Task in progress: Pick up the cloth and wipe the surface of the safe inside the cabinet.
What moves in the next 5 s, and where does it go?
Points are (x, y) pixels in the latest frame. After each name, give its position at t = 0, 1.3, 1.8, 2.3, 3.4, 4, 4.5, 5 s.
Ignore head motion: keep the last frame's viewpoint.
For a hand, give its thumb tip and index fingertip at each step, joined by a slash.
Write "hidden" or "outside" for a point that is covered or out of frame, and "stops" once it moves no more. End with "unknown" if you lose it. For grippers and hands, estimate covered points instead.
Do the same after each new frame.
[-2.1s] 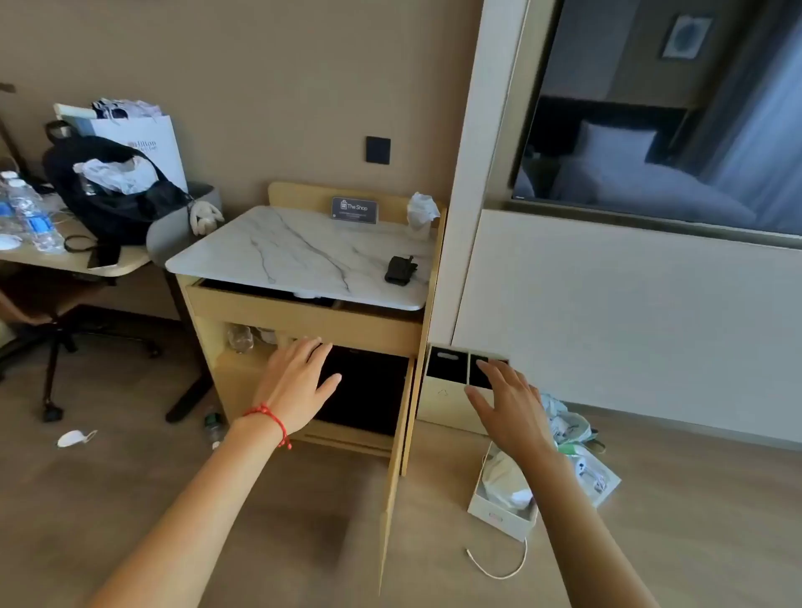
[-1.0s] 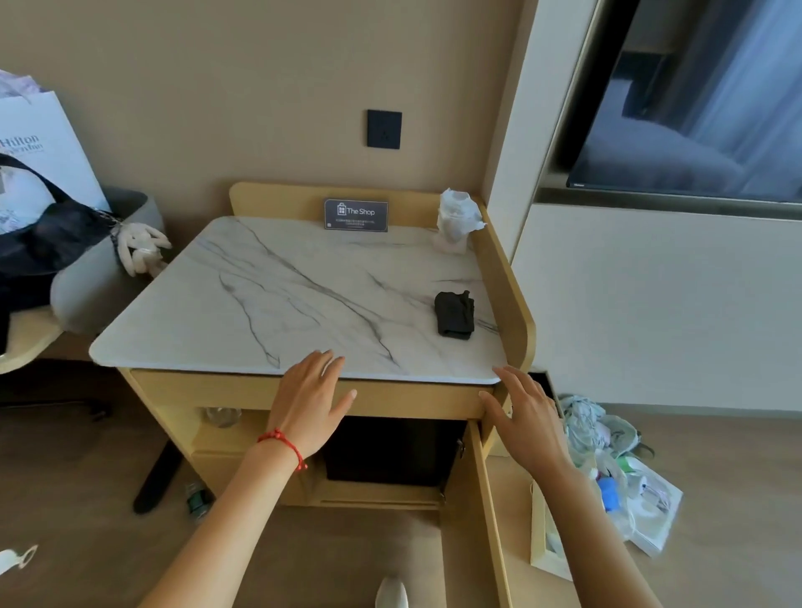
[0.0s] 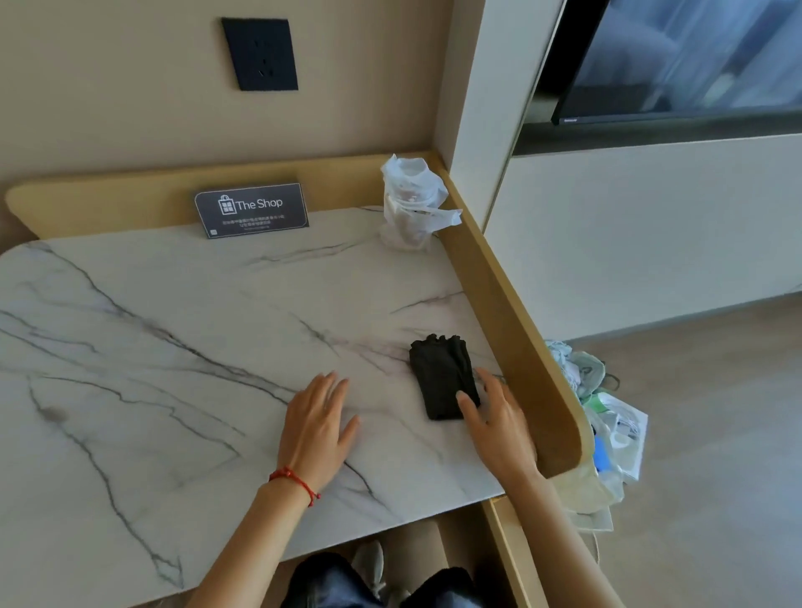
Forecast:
dark gray folded cloth: (442, 375) (450, 409) (382, 560) outside (358, 513) (353, 491) (333, 495) (364, 493)
left hand: (355, 415)/(341, 393) (336, 453)/(318, 437) (240, 604)/(235, 563) outside (304, 534)/(301, 514) (309, 507)/(303, 494) (306, 498)/(296, 488) (310, 503)/(299, 491)
right hand: (460, 390)/(475, 365) (441, 394)/(456, 384) (376, 542)/(394, 520) outside (354, 516)/(368, 505) (346, 491)/(365, 490) (325, 497)/(344, 486) (355, 492)/(389, 485)

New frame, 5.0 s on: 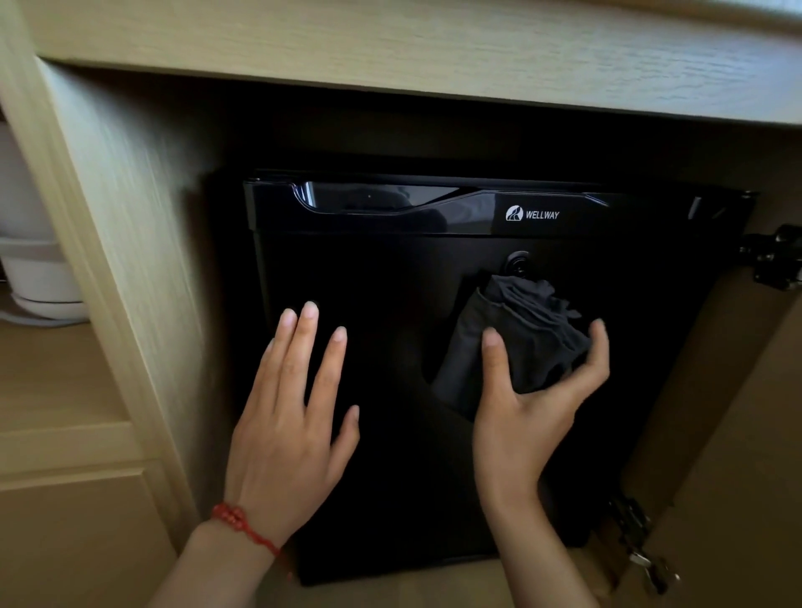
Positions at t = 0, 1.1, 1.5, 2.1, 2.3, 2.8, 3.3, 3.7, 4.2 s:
dark gray folded cloth: (514, 343) (556, 332) (601, 362) (561, 394) (504, 408) (546, 416) (597, 345) (585, 449) (499, 467)
left hand: (351, 390)/(330, 326) (362, 398)/(346, 336) (375, 406)/(359, 343) (358, 444)/(356, 380) (352, 454)/(348, 387) (372, 468)/(365, 401) (402, 457)/(395, 390) (401, 467)/(392, 403) (362, 500)/(359, 429)
right hand: (490, 337)/(589, 316) (532, 326)/(580, 307) (601, 348)/(635, 342) (547, 386)/(583, 372) (498, 402)/(534, 385) (530, 409)/(565, 388) (585, 340)/(622, 323) (579, 440)/(602, 422) (493, 461)/(521, 444)

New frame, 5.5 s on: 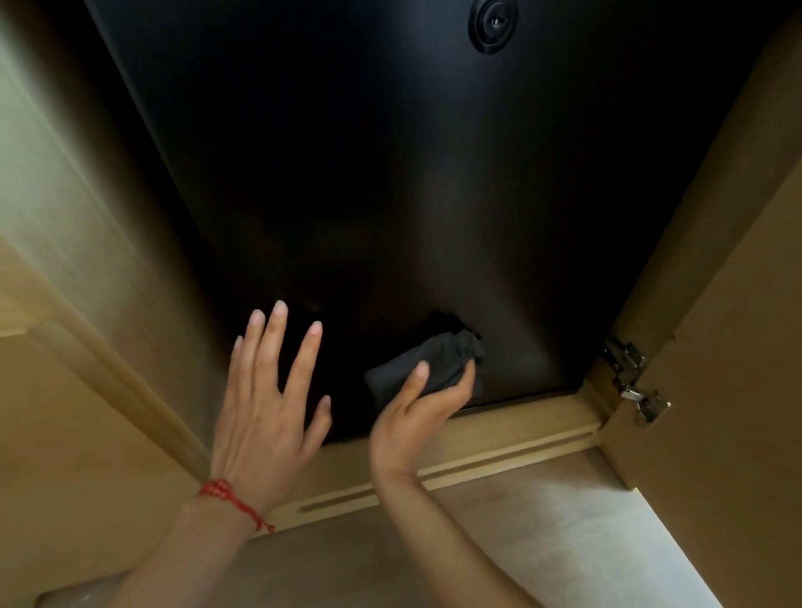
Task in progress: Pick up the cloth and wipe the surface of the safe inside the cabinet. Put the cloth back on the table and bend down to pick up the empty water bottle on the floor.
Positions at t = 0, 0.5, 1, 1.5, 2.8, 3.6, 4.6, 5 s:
dark gray folded cloth: (426, 369) (428, 345) (467, 271) (540, 300) (585, 575) hidden hidden hidden
left hand: (325, 387)/(309, 319) (321, 382)/(302, 311) (341, 344)/(318, 271) (343, 393)/(326, 315) (432, 594)/(388, 504) unknown
right hand: (426, 360)/(465, 353) (415, 338)/(458, 318) (440, 270)/(479, 229) (531, 298)/(575, 268) (572, 521)/(584, 457) unknown

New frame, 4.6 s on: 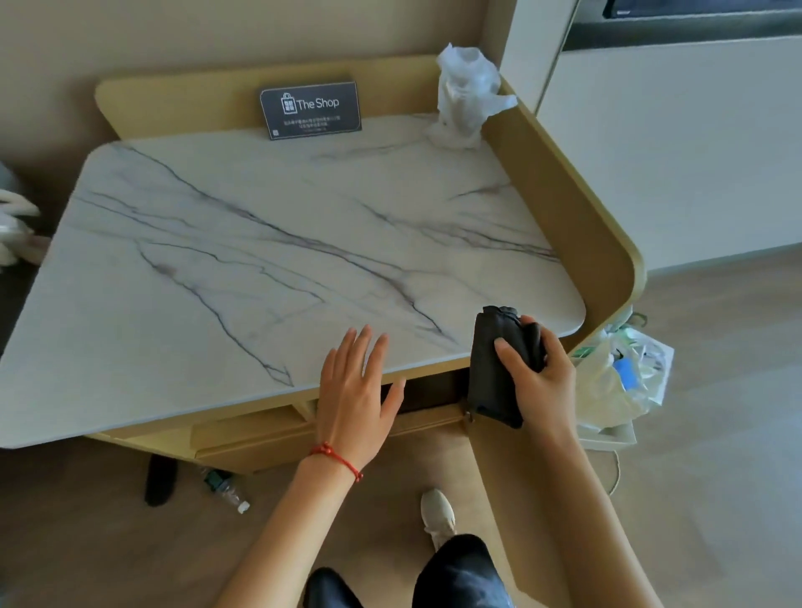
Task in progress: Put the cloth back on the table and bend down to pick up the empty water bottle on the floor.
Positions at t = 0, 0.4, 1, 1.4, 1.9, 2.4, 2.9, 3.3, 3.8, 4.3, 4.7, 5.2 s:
dark gray folded cloth: (503, 365) (513, 298) (508, 293) (521, 279) (521, 279) hidden hidden hidden hidden hidden hidden hidden
left hand: (400, 373)/(383, 343) (436, 317)/(415, 301) (435, 309)/(413, 296) (399, 339)/(377, 321) (160, 541)/(137, 516) outside outside outside outside outside (182, 595)/(195, 603) (207, 572)/(212, 582)
right hand: (501, 339)/(516, 314) (513, 263)/(526, 241) (510, 263)/(533, 237) (472, 288)/(486, 262) (255, 457)/(265, 415) (86, 606)/(86, 558) outside outside outside (140, 551)/(130, 553) (200, 510)/(189, 516) (231, 492)/(215, 507)

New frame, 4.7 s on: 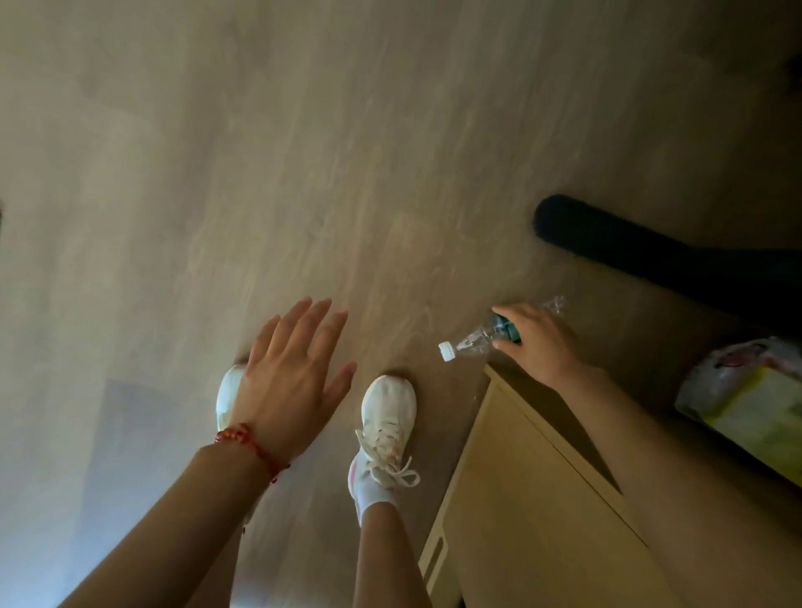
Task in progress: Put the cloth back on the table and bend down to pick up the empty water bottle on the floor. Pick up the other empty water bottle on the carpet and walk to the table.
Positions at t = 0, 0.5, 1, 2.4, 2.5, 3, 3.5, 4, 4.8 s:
clear water bottle with green label: (503, 328) (503, 330) (473, 322) hidden hidden hidden hidden hidden hidden
left hand: (358, 349)/(336, 322) (376, 344)/(358, 319) (367, 343)/(348, 321) unknown
right hand: (492, 338)/(492, 301) (481, 353)/(472, 309) (455, 306)/(470, 278) unknown

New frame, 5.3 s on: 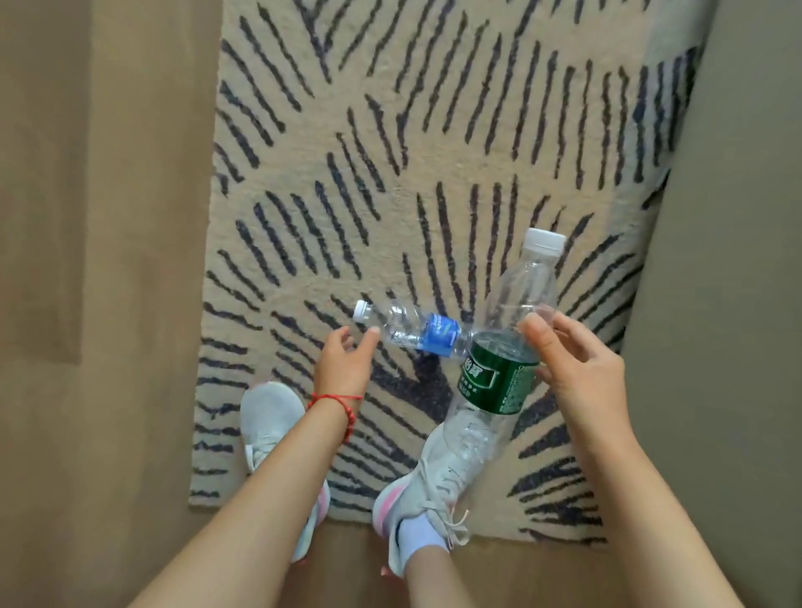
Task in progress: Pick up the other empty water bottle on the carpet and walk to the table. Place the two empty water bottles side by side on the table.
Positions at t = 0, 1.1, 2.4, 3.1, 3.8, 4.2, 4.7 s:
clear water bottle with green label: (503, 359) (504, 377) hidden hidden hidden hidden hidden
clear water bottle with blue label: (429, 332) (331, 359) hidden hidden hidden hidden hidden
left hand: (376, 325)/(350, 324) (310, 279)/(275, 251) unknown
right hand: (525, 315)/(533, 301) (559, 297)/(533, 278) unknown

